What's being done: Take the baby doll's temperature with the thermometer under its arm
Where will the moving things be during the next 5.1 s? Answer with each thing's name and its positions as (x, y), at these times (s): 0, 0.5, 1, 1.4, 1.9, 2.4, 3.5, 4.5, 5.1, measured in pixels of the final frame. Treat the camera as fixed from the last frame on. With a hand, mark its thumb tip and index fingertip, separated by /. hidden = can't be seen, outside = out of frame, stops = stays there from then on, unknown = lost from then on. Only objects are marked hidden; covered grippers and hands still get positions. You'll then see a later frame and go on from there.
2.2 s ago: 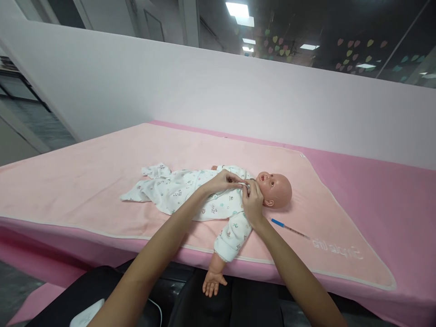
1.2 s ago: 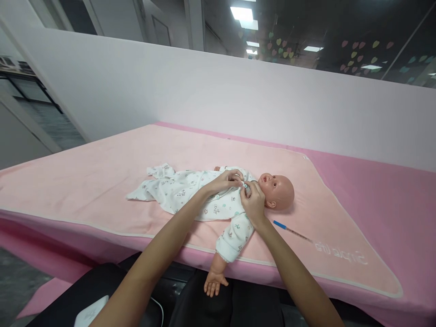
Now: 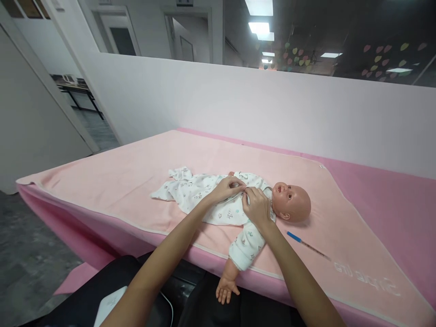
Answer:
left hand: (246, 187)/(246, 189) (245, 191)/(243, 193) (244, 184)/(243, 183) (244, 191)/(246, 190) (244, 197)/(247, 192) (243, 194)/(246, 194) (237, 201)/(244, 194) (219, 195)/(226, 190) (224, 201)/(226, 197)
right hand: (246, 194)/(244, 194) (249, 196)/(243, 193) (246, 196)/(243, 196) (247, 194)/(244, 193) (246, 194)/(245, 193) (252, 192)/(247, 193) (253, 194)/(248, 193) (229, 196)/(226, 196) (230, 197)/(227, 198)

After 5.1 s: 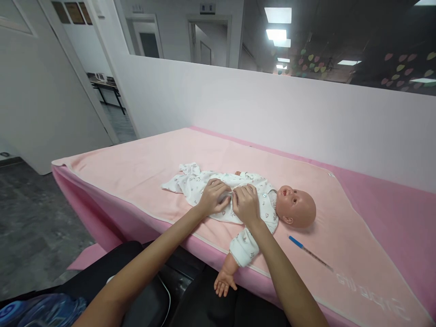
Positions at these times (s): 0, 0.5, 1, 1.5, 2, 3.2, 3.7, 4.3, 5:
left hand: (228, 197)/(231, 194) (229, 197)/(230, 195) (229, 194)/(230, 194) (224, 192)/(229, 195) (224, 192)/(224, 193) (230, 190)/(230, 190) (231, 191)/(232, 191) (219, 187)/(226, 187) (222, 187)/(223, 189)
right hand: (235, 194)/(232, 195) (235, 195)/(232, 196) (234, 195)/(232, 196) (232, 195)/(231, 197) (236, 192)/(233, 193) (240, 192)/(237, 191) (243, 190)/(241, 192) (251, 189)/(247, 184) (253, 192)/(246, 187)

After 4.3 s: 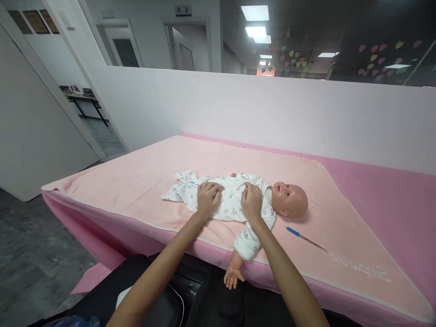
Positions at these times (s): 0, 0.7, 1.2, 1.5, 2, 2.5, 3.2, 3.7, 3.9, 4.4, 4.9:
blue-capped pen-like thermometer: (306, 239) (306, 239) (306, 239) (304, 237) (307, 241) (309, 231) (300, 228) (306, 235) (305, 237) (342, 216) (295, 220)
right hand: (247, 189)/(243, 185) (249, 192)/(242, 187) (253, 195)/(245, 190) (309, 242)/(304, 235) (320, 244)/(318, 236) (313, 228)/(315, 223) (295, 226)/(295, 227) (297, 233)/(298, 233) (299, 232)/(302, 237) (312, 215)/(307, 215) (305, 214)/(306, 222)

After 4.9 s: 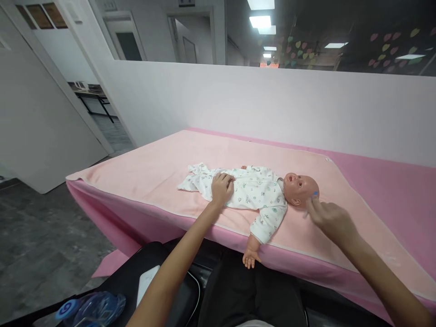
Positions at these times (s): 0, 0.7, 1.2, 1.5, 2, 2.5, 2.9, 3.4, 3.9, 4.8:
blue-capped pen-like thermometer: (311, 205) (328, 207) (300, 211) (300, 212) (318, 217) (305, 221) (307, 223) stops
left hand: (229, 182)/(234, 183) (230, 182)/(234, 183) (230, 182)/(234, 183) (230, 182)/(234, 182) (258, 188)/(263, 187) (275, 186)/(276, 182) (275, 186)/(277, 186) (270, 183)/(272, 184) stops
right hand: (322, 199)/(322, 207) (315, 204)/(307, 196) (300, 210)/(301, 210) (304, 217)/(299, 217) (321, 224)/(310, 220) (304, 226)/(299, 222) (302, 206)/(286, 197) (275, 188)/(267, 175) (274, 186)/(267, 175) (274, 184)/(270, 173)

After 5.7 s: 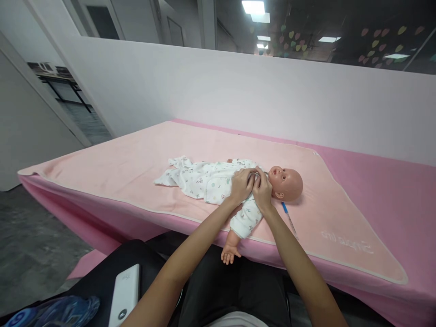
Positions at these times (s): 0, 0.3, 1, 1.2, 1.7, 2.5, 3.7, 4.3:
left hand: (253, 176)/(257, 173) (250, 174)/(255, 171) (239, 181)/(244, 178) (242, 182)/(245, 180) (242, 178)/(245, 178) (229, 177)/(226, 178) (226, 179)/(226, 180) (212, 169)/(215, 159)
right hand: (255, 178)/(253, 168) (260, 177)/(255, 167) (259, 183)/(248, 176) (253, 183)/(246, 177) (248, 179)/(246, 180) (248, 179)/(246, 181) (249, 178)/(246, 180) (254, 184)/(249, 177)

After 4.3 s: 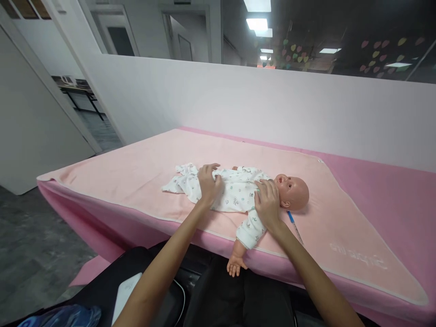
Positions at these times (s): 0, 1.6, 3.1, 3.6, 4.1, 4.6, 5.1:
left hand: (219, 175)/(222, 166) (254, 157)/(259, 159) (248, 155)/(249, 157) (253, 167)/(246, 170) stops
right hand: (260, 191)/(255, 184) (256, 169)/(259, 162) (292, 174)/(288, 175) (303, 175)/(286, 180) (299, 176)/(293, 178) (301, 176)/(296, 174) (301, 175)/(293, 178)

